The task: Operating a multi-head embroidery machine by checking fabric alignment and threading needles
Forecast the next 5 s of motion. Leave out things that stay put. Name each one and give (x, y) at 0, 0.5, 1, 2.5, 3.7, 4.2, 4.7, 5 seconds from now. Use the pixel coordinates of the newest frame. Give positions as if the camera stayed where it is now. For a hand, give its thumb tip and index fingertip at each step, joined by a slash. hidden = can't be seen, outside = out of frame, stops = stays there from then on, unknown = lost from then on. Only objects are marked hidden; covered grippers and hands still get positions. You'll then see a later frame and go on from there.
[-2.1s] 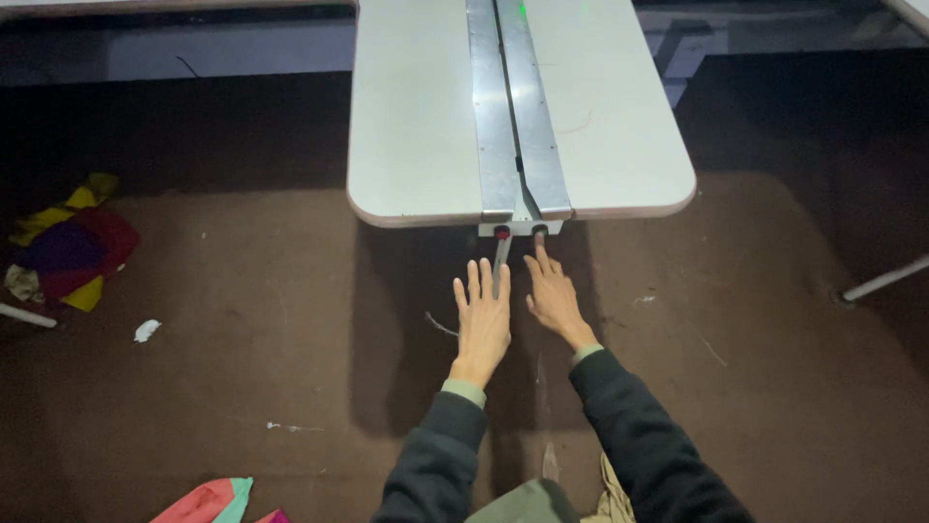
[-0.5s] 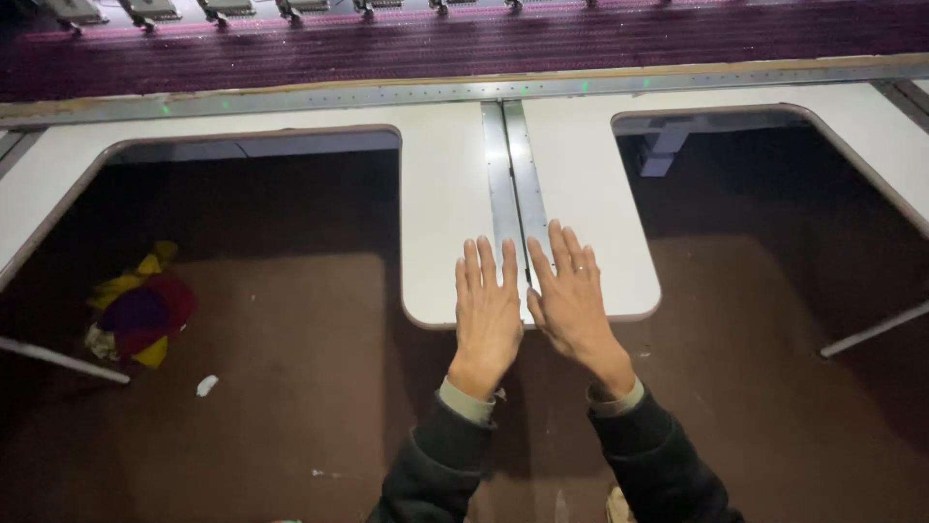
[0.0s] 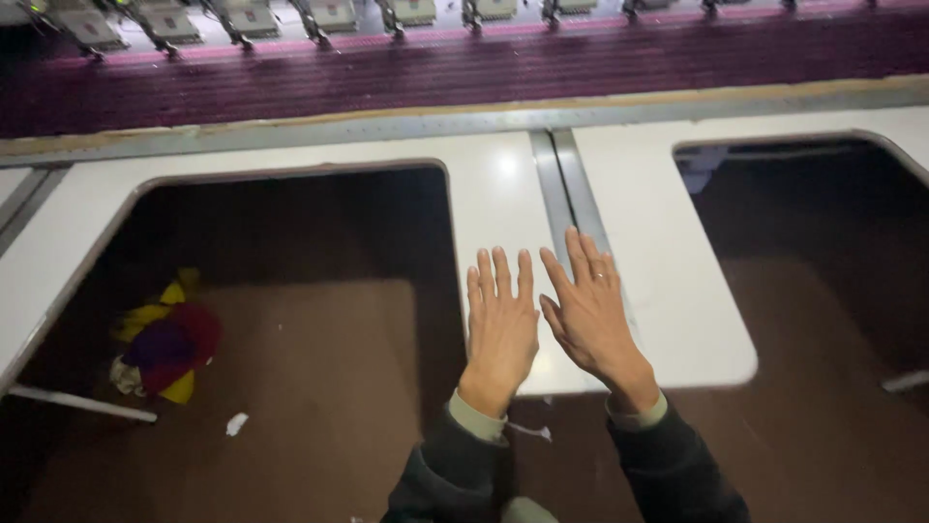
left hand: (536, 313)/(525, 252) (472, 211)/(457, 154) (395, 142)/(380, 90) (320, 127)/(318, 107) (319, 73)/(317, 70) (316, 57)/(316, 60) (289, 84)/(289, 83) (316, 99)/(317, 98)
right hand: (542, 299)/(542, 251) (479, 194)/(479, 153) (401, 134)/(404, 96) (354, 132)/(361, 114) (323, 84)/(324, 70) (324, 87)/(329, 76) stops

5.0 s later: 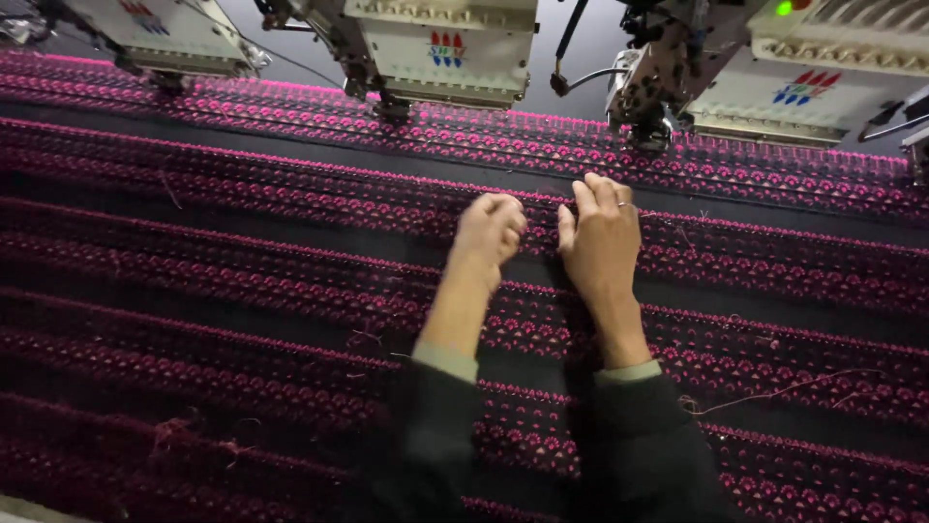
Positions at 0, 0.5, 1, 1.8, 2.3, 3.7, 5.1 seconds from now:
left hand: (514, 209)/(515, 205) (537, 277)/(531, 272) (529, 294)/(510, 250) (534, 313)/(527, 279) (636, 392)/(639, 334) outside unknown
right hand: (562, 215)/(574, 190) (557, 209)/(559, 186) (534, 301)/(547, 266) (537, 309)/(545, 274) (637, 381)/(642, 334) outside unknown

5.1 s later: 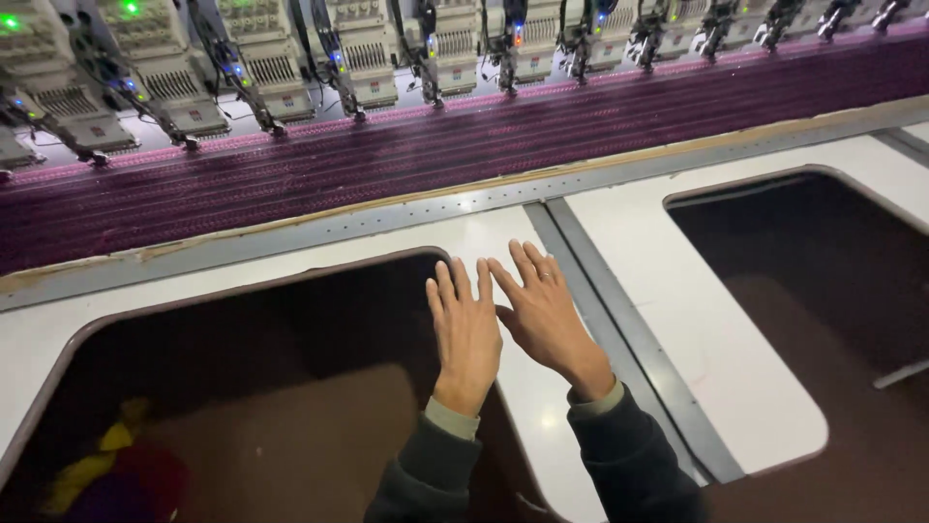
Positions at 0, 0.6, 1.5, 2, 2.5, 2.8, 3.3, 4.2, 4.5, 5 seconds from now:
left hand: (482, 314)/(480, 261) (656, 303)/(630, 259) (728, 183)/(699, 152) (649, 149)/(624, 125) (590, 112)/(567, 96) (569, 122)/(549, 108) (485, 147)/(475, 139) (457, 161)/(453, 156) (451, 150)/(448, 147) (446, 152)/(450, 152)
right hand: (497, 310)/(490, 263) (684, 303)/(676, 254) (733, 179)/(722, 148) (663, 143)/(650, 119) (587, 107)/(581, 87) (564, 115)/(559, 92) (483, 152)/(482, 137) (463, 167)/(462, 155) stops

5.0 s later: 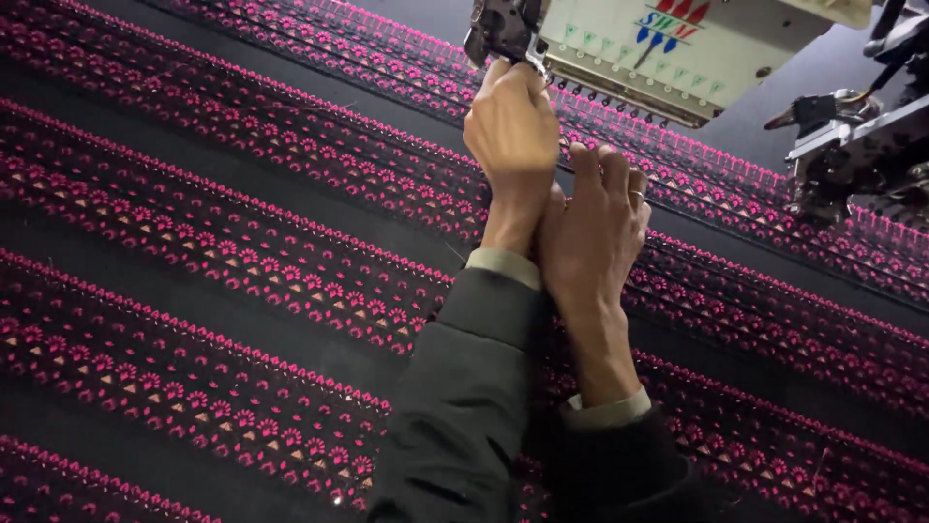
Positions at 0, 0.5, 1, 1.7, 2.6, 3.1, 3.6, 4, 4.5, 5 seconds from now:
pink embroidery thread: hidden (548, 123) (553, 128) (548, 127) hidden hidden hidden (565, 116) (555, 92) (554, 87)
left hand: (526, 93)/(541, 100) (529, 134)/(537, 144) (560, 96)/(570, 96) (506, 91)/(536, 100) (467, 192)/(560, 208) (468, 201)/(516, 236) (429, 206)/(430, 264) (496, 88)/(511, 96) (531, 101)/(555, 81) (536, 97)/(560, 77)
right hand: (554, 194)/(573, 156) (557, 131)/(560, 116) (550, 145)/(545, 146) (540, 142)/(548, 134) (584, 177)/(587, 166) (608, 187)/(612, 179) (586, 182)/(588, 173) (566, 123)/(572, 121) (561, 92)/(563, 118) (557, 93)/(558, 109)

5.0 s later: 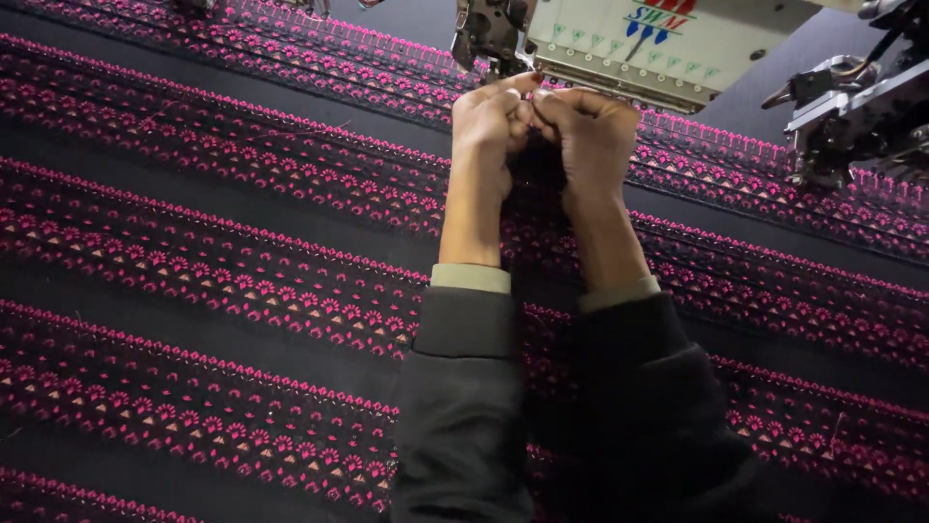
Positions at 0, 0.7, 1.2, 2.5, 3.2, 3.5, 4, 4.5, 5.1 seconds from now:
pink embroidery thread: (531, 94) (530, 89) (528, 90) (529, 79) (508, 89) (517, 95) (533, 104) (550, 114) (569, 90)
left hand: (516, 102)/(537, 80) (495, 98)/(523, 84) (491, 96)/(522, 83) (517, 86)/(523, 73) (471, 65)/(467, 95) (402, 50)/(399, 20) (395, 86)/(416, 80) (559, 92)/(573, 93) (550, 93)/(579, 54)
right hand: (535, 103)/(536, 120) (533, 90)/(533, 112) (530, 93)/(528, 106) (535, 82)/(531, 105) (536, 124)/(532, 96) (473, 139)/(499, 143) (478, 128)/(498, 132) (567, 117)/(544, 126) (555, 126)/(568, 159)

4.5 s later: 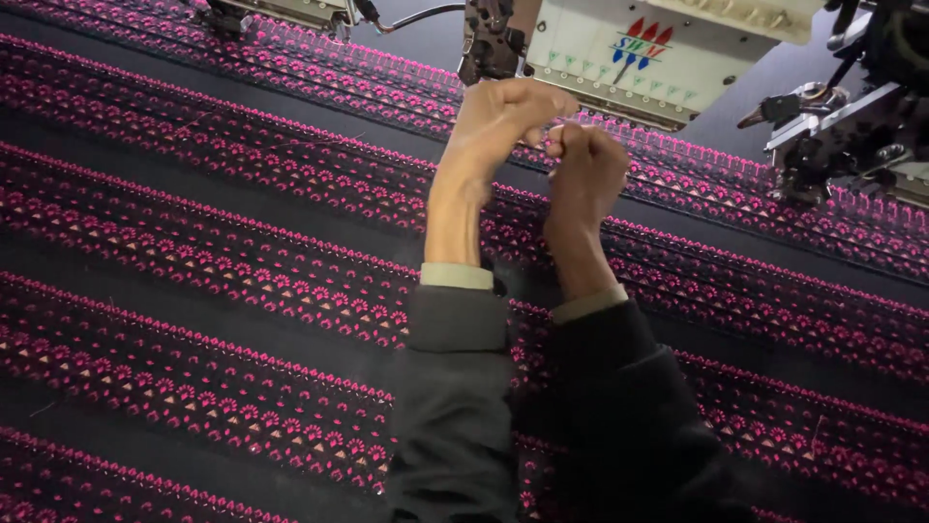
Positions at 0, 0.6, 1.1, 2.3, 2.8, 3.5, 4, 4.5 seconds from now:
pink embroidery thread: (553, 131) (570, 109) hidden hidden hidden hidden hidden hidden
left hand: (561, 110)/(574, 111) (553, 111)/(580, 77) (494, 163)/(505, 146) unknown
right hand: (569, 134)/(548, 141) (558, 142)/(570, 172) (548, 165)/(552, 174) unknown

